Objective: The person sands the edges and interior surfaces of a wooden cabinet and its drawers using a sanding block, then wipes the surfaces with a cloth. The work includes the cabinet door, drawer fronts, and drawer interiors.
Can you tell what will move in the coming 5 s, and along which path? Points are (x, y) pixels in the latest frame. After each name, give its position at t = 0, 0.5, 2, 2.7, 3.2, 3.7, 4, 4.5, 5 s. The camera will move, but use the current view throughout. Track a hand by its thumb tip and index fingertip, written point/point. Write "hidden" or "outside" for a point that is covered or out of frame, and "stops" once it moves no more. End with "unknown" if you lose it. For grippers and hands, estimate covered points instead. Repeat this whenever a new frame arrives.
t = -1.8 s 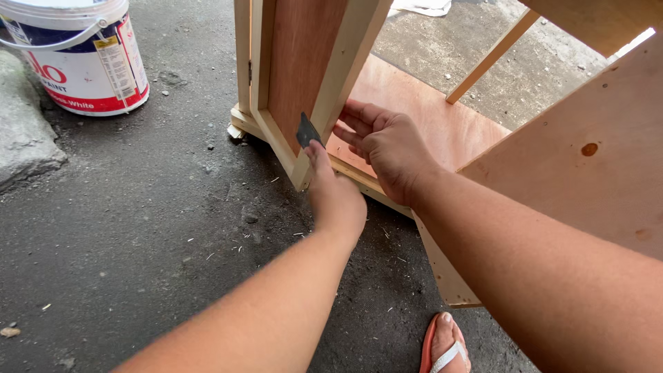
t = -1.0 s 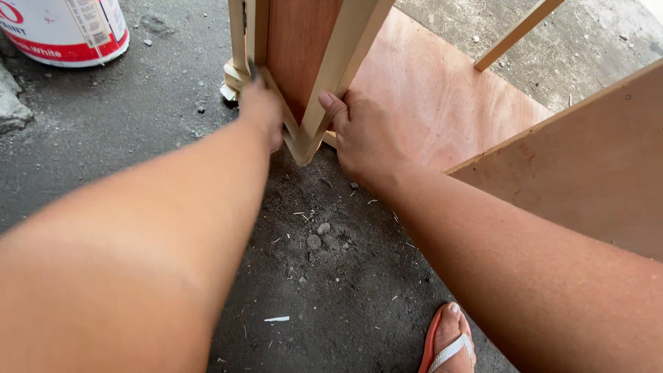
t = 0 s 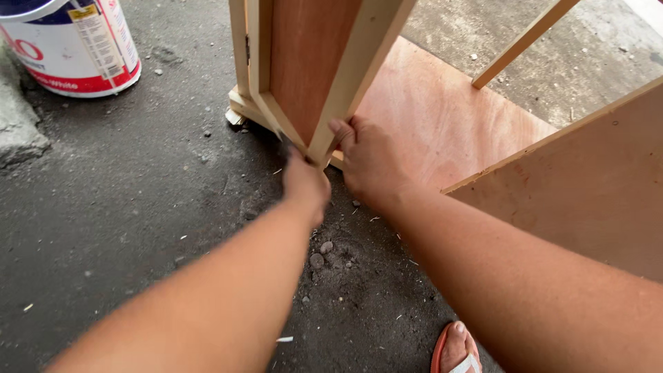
dark gray folded sandpaper: (288, 147) (322, 206) (305, 105) outside outside outside outside outside outside
wood-framed cabinet door: (311, 64) (318, 66) outside outside outside outside outside outside outside
left hand: (309, 156)/(294, 135) (329, 191)/(330, 196) (285, 131)/(309, 111) (205, 28)/(224, 37) outside outside outside outside (344, 3)/outside
right hand: (333, 119)/(328, 125) (344, 110)/(340, 119) outside outside outside outside outside outside outside

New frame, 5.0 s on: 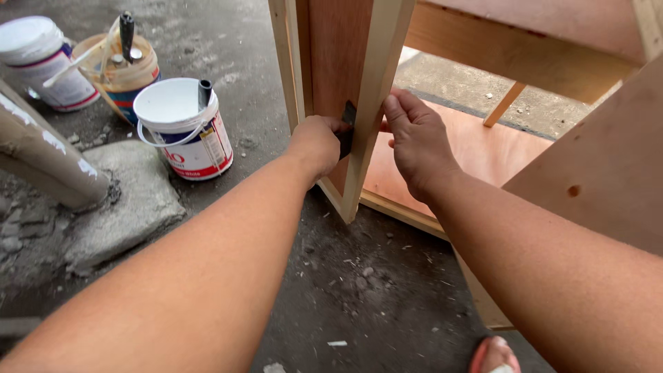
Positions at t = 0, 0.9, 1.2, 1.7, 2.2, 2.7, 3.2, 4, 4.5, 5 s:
dark gray folded sandpaper: (347, 130) (380, 26) outside outside outside hidden outside outside hidden hidden
wood-framed cabinet door: (342, 83) outside outside outside outside outside outside outside outside outside
wood-framed cabinet door: (590, 186) (590, 186) (590, 186) (590, 186) (590, 186) (590, 186) (590, 186) (590, 186) (590, 186) (632, 166)
left hand: (337, 140)/(349, 129) (383, 42)/(390, 28) outside outside outside unknown
right hand: (386, 98)/(372, 95) outside outside outside outside outside outside outside unknown

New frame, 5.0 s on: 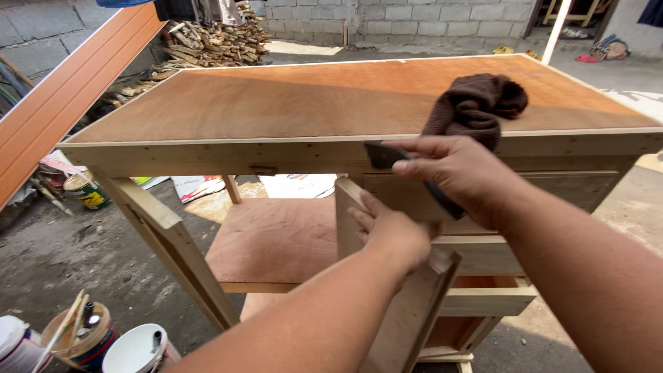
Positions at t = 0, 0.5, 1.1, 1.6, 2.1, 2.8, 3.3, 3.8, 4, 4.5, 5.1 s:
dark gray folded sandpaper: (404, 169) (304, 227) (331, 182) (320, 190) (377, 243) (326, 253) (327, 247) (336, 246) (322, 252) (336, 241) (352, 258)
wood-framed cabinet door: (399, 275) (331, 291) (328, 282) (321, 292) (325, 273) (332, 294) (333, 295) (334, 291) (328, 294) stops
left hand: (437, 225)/(358, 196) (327, 230)/(328, 236) (290, 271)/(288, 275) (299, 261)/(288, 271) (311, 208)/(298, 220) (319, 210)/(327, 196) (317, 212)/(329, 203) (325, 214)/(333, 201) (315, 210)/(327, 197) (321, 215)/(328, 202) (318, 214)/(328, 203)
right hand: (397, 168)/(384, 147) (335, 245)/(314, 223) (348, 189)/(332, 176) (333, 203)/(315, 195) (384, 223)/(370, 215) (338, 191)/(298, 212) (339, 192)/(307, 216) (345, 189)/(313, 208) (325, 195)/(298, 220) (335, 191)/(314, 208) (353, 248)/(343, 232)

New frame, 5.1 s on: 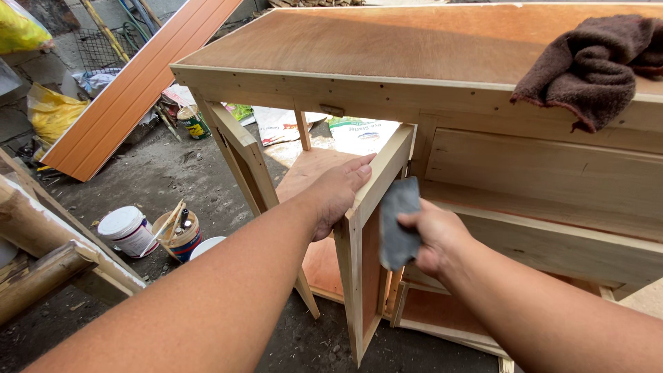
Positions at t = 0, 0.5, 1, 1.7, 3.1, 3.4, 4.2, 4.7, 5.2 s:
dark gray folded sandpaper: (399, 222) (380, 168) (403, 195) (381, 207) (346, 163) (397, 218) outside outside (621, 253)
wood-framed cabinet door: (369, 249) (370, 255) (377, 246) (372, 259) (364, 243) (354, 233) (339, 195) stops
wooden drawer: (544, 247) (544, 247) (544, 247) (544, 247) (544, 247) (544, 247) (609, 251) (661, 256) (630, 244)
left hand: (369, 168)/(383, 159) (366, 162)/(381, 150) (375, 168)/(386, 158) (371, 170)/(382, 161) (336, 192)/(342, 191) (323, 167)/(334, 147) (507, 237)/(512, 229) (526, 236)/(527, 217) (529, 246)/(543, 209)
right hand: (402, 211)/(394, 193) (384, 200)/(389, 151) (388, 190)/(377, 178) (381, 219)/(371, 207) (377, 220)/(345, 166) (413, 249)/(397, 201) outside/(660, 302) outside (662, 257)/(622, 221)

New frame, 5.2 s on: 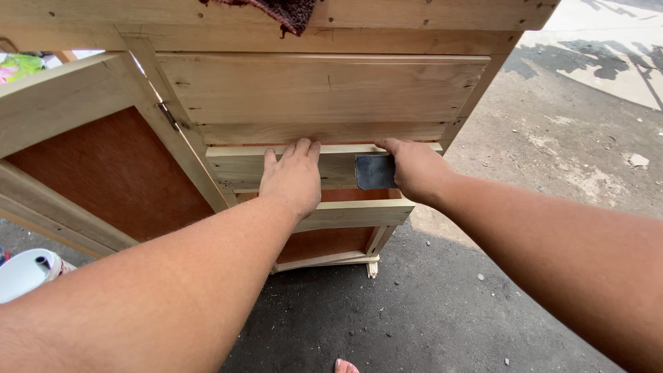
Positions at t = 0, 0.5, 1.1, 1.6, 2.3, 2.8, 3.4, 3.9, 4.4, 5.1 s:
dark gray folded sandpaper: (377, 172) (368, 169) (375, 178) (379, 140) (319, 183) (284, 198) (339, 184) (333, 192) (344, 186) (483, 183)
wooden drawer: (326, 168) (328, 172) (323, 181) (313, 174) (311, 178) (311, 179) (310, 181) (317, 182) (325, 181) (309, 179)
left hand: (301, 182)/(313, 141) (306, 171)/(314, 155) (308, 179)/(316, 172) (246, 180)/(253, 176) (244, 191)/(247, 183) (251, 195)/(251, 186) (250, 200)/(249, 190) (256, 205)/(255, 192) (248, 202)/(249, 189) (380, 200)/(386, 197)
right hand: (402, 169)/(377, 140) (389, 158)/(370, 147) (397, 164)/(379, 168) (411, 159)/(389, 137) (323, 198)/(324, 180) (305, 224)/(273, 182) (354, 218)/(326, 180) (332, 210)/(338, 197) (366, 214)/(329, 177) (499, 193)/(484, 178)

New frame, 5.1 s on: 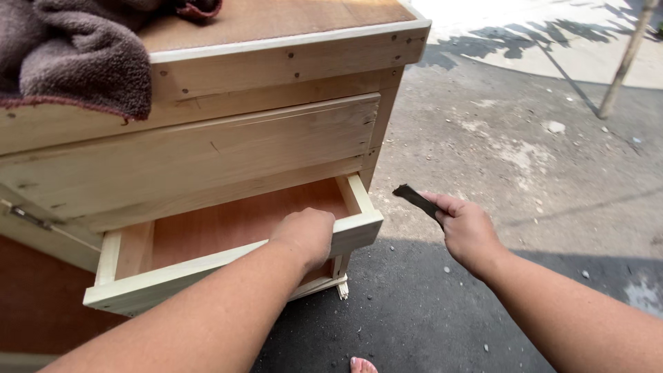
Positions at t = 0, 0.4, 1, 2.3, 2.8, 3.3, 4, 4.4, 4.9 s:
dark gray folded sandpaper: (418, 202) (358, 220) (361, 225) (383, 229) (379, 211) (376, 216) (273, 215) (33, 295) hidden
wooden drawer: (238, 238) (242, 250) (239, 254) (251, 248) (255, 254) (247, 254) (244, 262) (244, 262) (244, 245)
left hand: (318, 244)/(326, 238) (327, 288)/(338, 269) (323, 296)/(331, 279) (327, 297)/(337, 280) (329, 302)/(337, 286) (324, 300)/(333, 284) (248, 210)/(270, 210) (35, 294)/(36, 293) (95, 258)/(127, 266)
right hand: (435, 209)/(419, 196) (381, 227)/(352, 223) (402, 227)/(359, 223) (418, 232)/(387, 217) (378, 183)/(365, 213) (362, 200)/(368, 219) (263, 194)/(263, 191) (190, 278)/(189, 265) (200, 266)/(216, 266)

